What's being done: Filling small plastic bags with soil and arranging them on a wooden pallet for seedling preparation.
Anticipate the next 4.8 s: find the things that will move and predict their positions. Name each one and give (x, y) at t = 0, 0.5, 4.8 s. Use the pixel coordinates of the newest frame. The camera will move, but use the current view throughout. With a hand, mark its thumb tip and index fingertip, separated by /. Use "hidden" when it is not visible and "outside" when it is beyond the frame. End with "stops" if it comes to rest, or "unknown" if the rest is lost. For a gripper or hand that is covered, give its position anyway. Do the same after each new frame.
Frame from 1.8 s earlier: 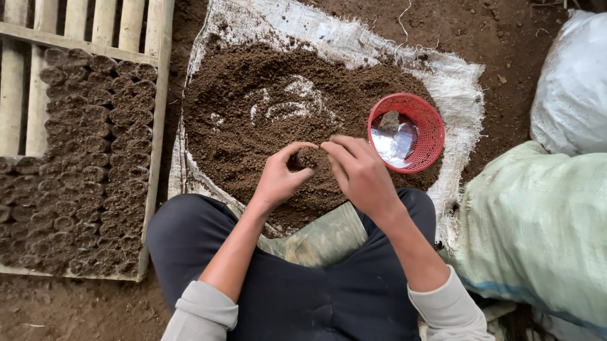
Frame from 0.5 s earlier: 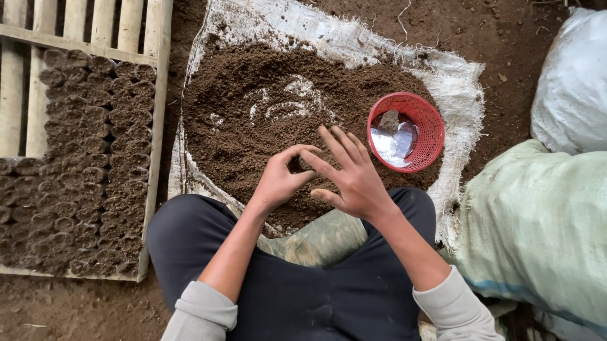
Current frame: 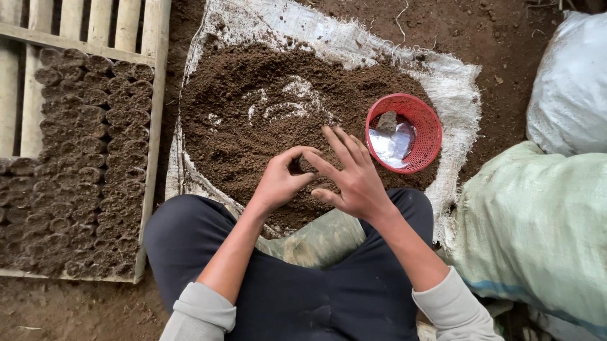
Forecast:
small soil-filled plastic bag: (303, 165) (304, 165) outside
left hand: (310, 180)/(318, 158) (313, 179)/(317, 157) outside

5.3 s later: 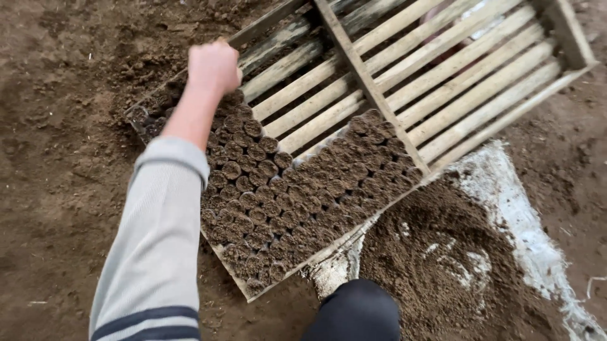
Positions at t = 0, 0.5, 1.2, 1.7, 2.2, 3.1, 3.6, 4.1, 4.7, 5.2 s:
left hand: (227, 69)/(222, 72) (389, 279)/(398, 274) outside outside outside outside outside outside outside outside

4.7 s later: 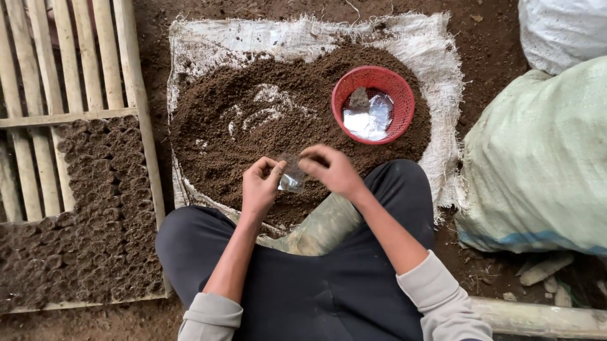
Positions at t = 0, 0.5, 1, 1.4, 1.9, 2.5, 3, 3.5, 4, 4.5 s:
small clear plastic bag: (291, 176) (306, 162) (300, 180) (287, 169) (277, 164) (276, 182) (284, 192) (287, 196) (290, 190) (293, 195)
small clear plastic bag: hidden (308, 160) (308, 159) (380, 117) hidden hidden hidden hidden hidden hidden
left hand: (284, 162)/(283, 169) (296, 172)/(290, 164) (296, 177)/(299, 178) (280, 166)/(282, 163) (273, 166)/(273, 166) (291, 183)/(286, 168) (284, 182)/(285, 187) (286, 185)/(287, 188) (286, 181)/(289, 181) (289, 189)/(289, 189)
right hand: (303, 161)/(301, 155) (319, 155)/(310, 160) (321, 152)/(317, 157) (383, 123)/(381, 117) (337, 143)/(335, 139) (291, 181)/(289, 179) (287, 179)/(284, 182) (290, 175)/(287, 183) (298, 171)/(294, 182) (298, 175)/(282, 162)

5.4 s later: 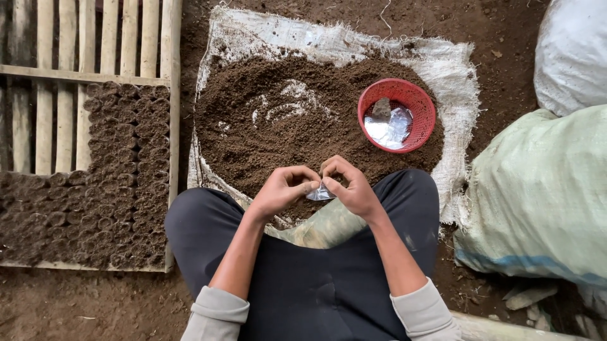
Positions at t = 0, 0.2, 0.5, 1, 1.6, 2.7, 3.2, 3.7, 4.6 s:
small clear plastic bag: (320, 189) (323, 187) (327, 182) (310, 165) (313, 166) (321, 176) (322, 177) (320, 173) (296, 132)
left hand: (317, 188)/(319, 185) (317, 189)/(318, 193) (318, 187)/(320, 187) (297, 162)/(299, 164) (304, 166)/(308, 164) (307, 168)/(312, 173) (307, 175)/(319, 173) (306, 177)/(321, 170) (290, 157)/(295, 135)
right hand: (324, 178)/(324, 183) (325, 178)/(325, 182) (322, 176)/(321, 181) (330, 160)/(319, 161) (333, 160)/(319, 162) (323, 172)/(318, 171) (324, 173)/(323, 177) (324, 167)/(323, 173) (293, 187)/(296, 155)

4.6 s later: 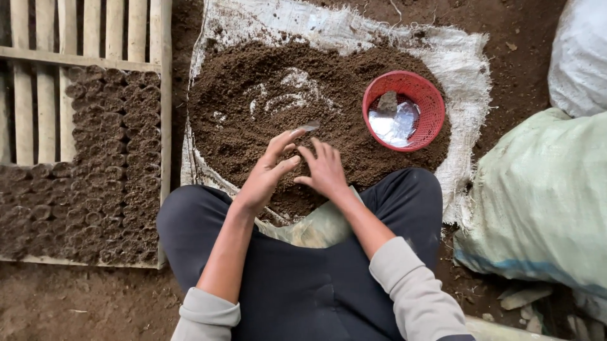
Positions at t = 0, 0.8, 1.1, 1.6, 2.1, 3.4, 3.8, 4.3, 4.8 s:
small clear plastic bag: (307, 130) (289, 156) (291, 160) (297, 161) (295, 165) (290, 161) (294, 165) stops
left hand: (301, 157)/(305, 132) (298, 187)/(292, 162) (296, 185)/(292, 167) (297, 187)/(295, 168) stops
right hand: (297, 179)/(301, 146) (304, 168)/(302, 157) (310, 164)/(309, 159) (290, 160)/(288, 148) (310, 162)/(295, 159) (302, 163)/(298, 153) (310, 153)/(307, 145) (290, 162)/(287, 149) (308, 163)/(296, 161)

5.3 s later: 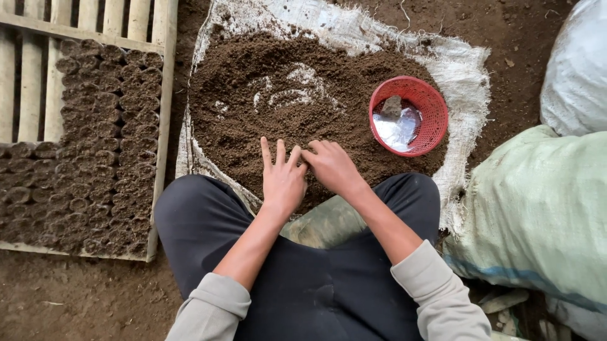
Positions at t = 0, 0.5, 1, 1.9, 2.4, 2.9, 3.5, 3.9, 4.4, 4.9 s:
small clear plastic bag: hidden hidden hidden hidden hidden hidden (322, 143) (309, 148) (307, 152) (307, 155)
left hand: (299, 178)/(299, 166) (296, 178)/(297, 160) (296, 179)/(297, 161) (298, 177)/(297, 159) (299, 176)/(302, 162) (304, 177)/(308, 163) (316, 163)/(306, 134) (318, 156)/(320, 138) (318, 163)/(321, 149) (319, 165)/(319, 152)
right hand: (311, 159)/(305, 153) (305, 168)/(311, 135) (306, 155)/(313, 136) (301, 148)/(297, 137) (320, 153)/(305, 152) (314, 152)/(317, 148) (332, 138)/(332, 150) (323, 144)/(321, 157) (315, 158)/(309, 154) (321, 160)/(306, 146)

